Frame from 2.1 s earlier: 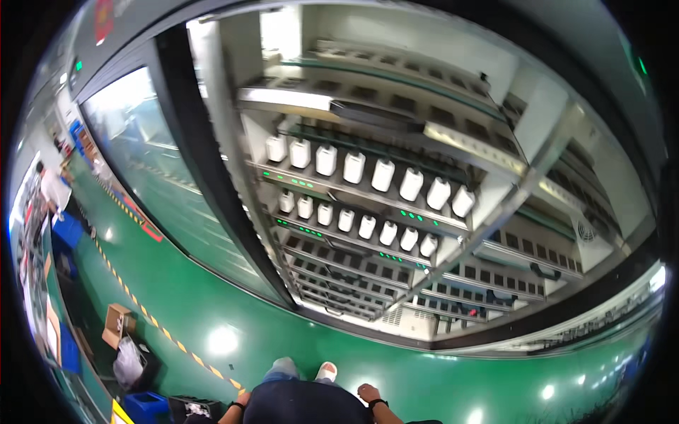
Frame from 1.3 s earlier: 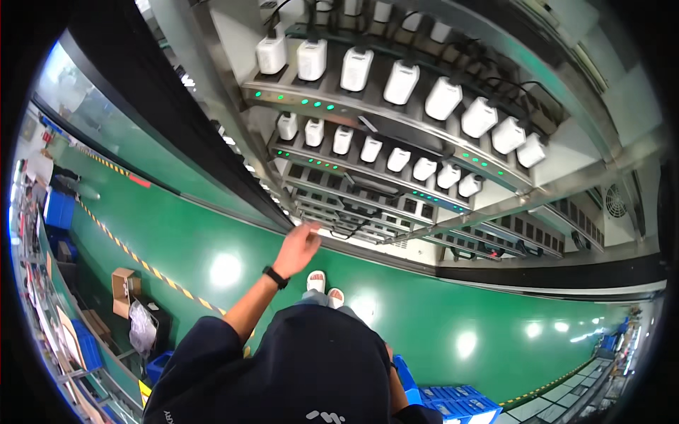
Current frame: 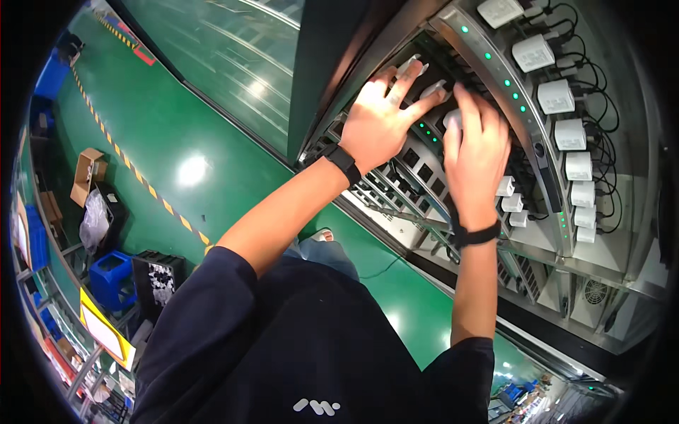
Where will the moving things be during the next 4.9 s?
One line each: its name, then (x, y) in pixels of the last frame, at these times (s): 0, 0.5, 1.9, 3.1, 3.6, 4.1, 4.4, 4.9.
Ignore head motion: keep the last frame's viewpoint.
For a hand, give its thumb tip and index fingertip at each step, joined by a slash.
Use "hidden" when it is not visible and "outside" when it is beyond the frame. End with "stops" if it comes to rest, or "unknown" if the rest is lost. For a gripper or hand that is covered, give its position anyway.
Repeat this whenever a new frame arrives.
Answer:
white USB charger: (433, 94) (433, 94) (433, 94) (433, 94) (433, 94) (433, 94) (433, 94) (432, 120)
left hand: (399, 113)/(440, 93) (399, 120)/(422, 82) (383, 115)/(414, 74) stops
right hand: (453, 118)/(460, 94) (456, 85)/(458, 83) (457, 92)/(463, 76) (446, 86)/(454, 84) (452, 93)/(458, 79) (444, 86)/(451, 83) (448, 89)/(452, 88) (455, 99)/(452, 109)

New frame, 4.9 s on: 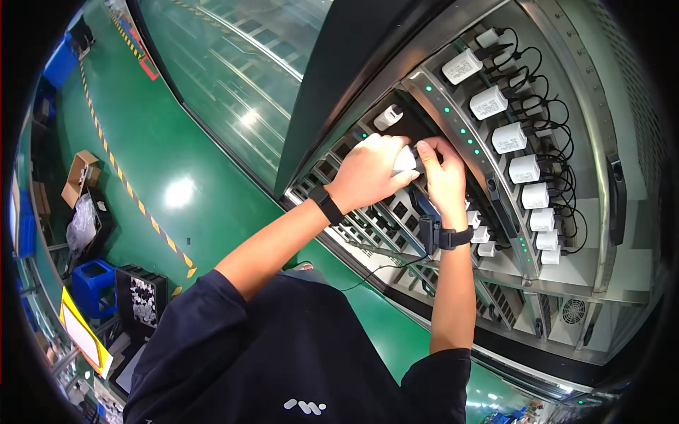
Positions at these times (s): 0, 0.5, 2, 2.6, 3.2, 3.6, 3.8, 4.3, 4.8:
white USB charger: (404, 160) (372, 204) hidden (408, 190) hidden hidden hidden hidden hidden
white USB charger: hidden hidden (422, 226) (438, 212) hidden hidden hidden hidden (473, 217)
left hand: (412, 174)/(403, 143) (387, 214)/(377, 200) (418, 239)/(437, 214) (435, 226)/(446, 199) (452, 200)/(463, 189) (450, 198)/(460, 185) (451, 197)/(457, 190) (457, 214)/(462, 201) (473, 227)/(473, 204)
right hand: (424, 142)/(422, 150) (439, 138)/(436, 138) (473, 205)/(477, 202) (470, 212)/(467, 207) (475, 205)/(473, 201) (469, 205)/(469, 204) (472, 203)/(470, 202) (481, 209)/(477, 204) (485, 204)/(481, 197)

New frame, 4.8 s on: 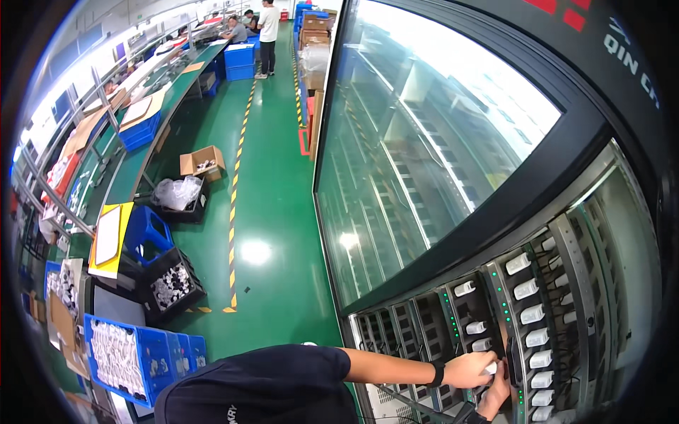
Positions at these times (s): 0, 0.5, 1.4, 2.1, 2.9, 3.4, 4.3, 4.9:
white USB charger: (491, 368) (489, 363) (484, 356) stops
left hand: (488, 374)/(495, 359) (495, 367)/(485, 360) (430, 353)/(422, 357) (419, 355)/(411, 360) (416, 365)/(406, 370) (416, 367)/(405, 371) (413, 368)/(404, 374) (409, 368)/(404, 372)
right hand: (504, 363)/(503, 360) (500, 359)/(502, 357) (497, 358)/(504, 355) (492, 355)/(497, 354) (495, 367)/(498, 364) stops

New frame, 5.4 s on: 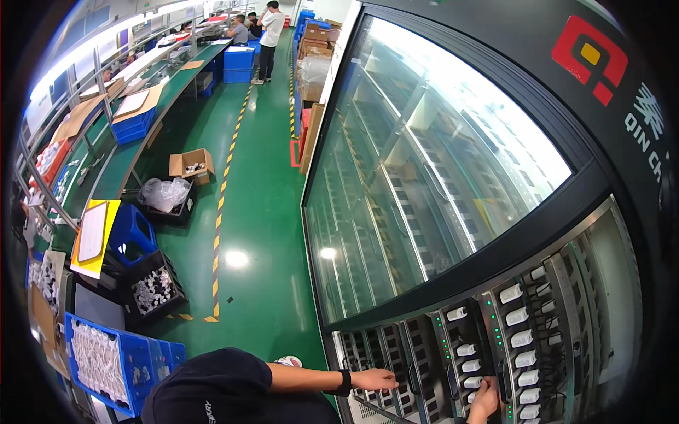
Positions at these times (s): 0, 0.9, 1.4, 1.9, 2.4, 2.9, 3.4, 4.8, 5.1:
left hand: (397, 384)/(392, 389) (386, 384)/(376, 388) (384, 378)/(380, 381) (383, 374)/(380, 378) (382, 377)/(376, 381) (381, 382)/(376, 386) (378, 379)/(376, 383) (363, 387)/(362, 393) (363, 375)/(361, 379)
right hand: (483, 383)/(486, 379) (481, 377)/(483, 376) (478, 371)/(480, 370) (475, 372)/(481, 369) (477, 369)/(480, 368) (480, 368)/(481, 367) (486, 367)/(484, 365) (482, 396)/(481, 397) (479, 375)/(477, 378)

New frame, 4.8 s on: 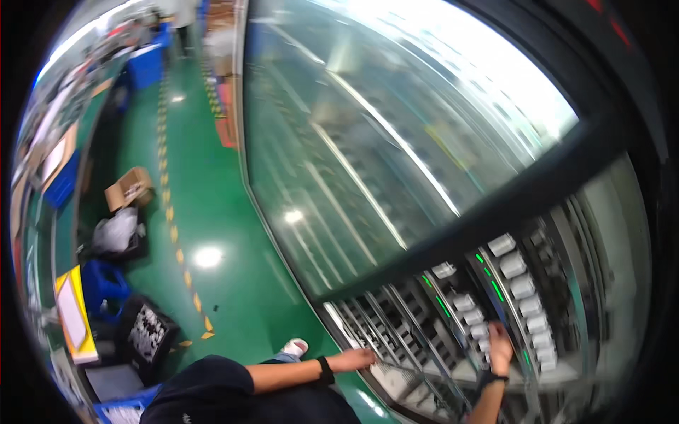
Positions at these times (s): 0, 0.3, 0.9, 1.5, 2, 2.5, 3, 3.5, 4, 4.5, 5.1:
white USB charger: hidden hidden (360, 353) (397, 354) (458, 314) (476, 301) (478, 306) (472, 305) hidden hidden (444, 317)
left hand: (373, 360)/(375, 364) (368, 348)/(368, 353) (371, 343)/(369, 349) (404, 354)/(405, 351) (457, 323)/(464, 309) (473, 306)/(482, 296) (471, 311)/(481, 302) (477, 312)/(475, 295) (480, 315)/(480, 309) (480, 311)/(470, 305) (448, 329)/(450, 315)
right hand: (492, 328)/(491, 327) (482, 310)/(480, 312) (479, 308)/(478, 308) (471, 306)/(471, 312) (477, 300)/(476, 301) (494, 307)/(486, 308) (490, 307)/(484, 307) (480, 301)/(479, 295) (478, 309)/(473, 306) (482, 308)/(477, 307) (486, 306)/(480, 306)

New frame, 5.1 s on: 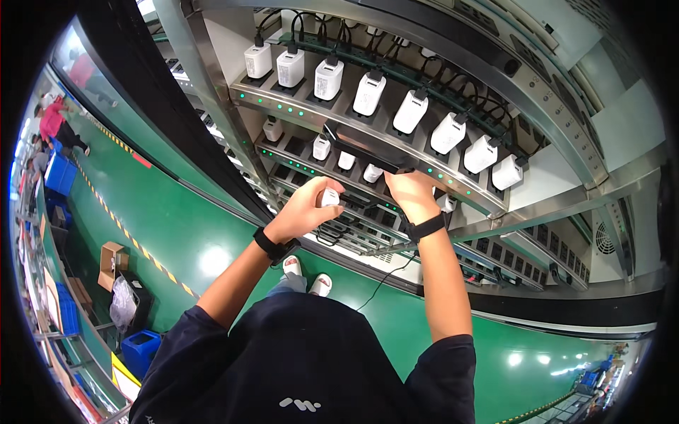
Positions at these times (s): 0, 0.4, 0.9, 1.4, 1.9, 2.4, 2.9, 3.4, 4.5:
white USB charger: (329, 199) (322, 199) (294, 174) (287, 209) (278, 268) (267, 252) (282, 175) (287, 173) (308, 150)
left hand: (342, 211)/(340, 193) (330, 204)/(331, 188) (301, 178)/(300, 161) (284, 200)/(293, 195) (278, 258)/(286, 259) (275, 255)/(278, 239) (291, 184)/(285, 159) (295, 179)/(293, 158) (273, 268)/(275, 264)
right hand: (391, 161)/(390, 164) (384, 157)/(385, 163) (383, 164)/(387, 158) (384, 177)/(389, 171) (306, 162)/(304, 149) (299, 144)/(308, 137) (292, 151)/(297, 148) (292, 162)/(297, 157) (317, 141)/(317, 137)

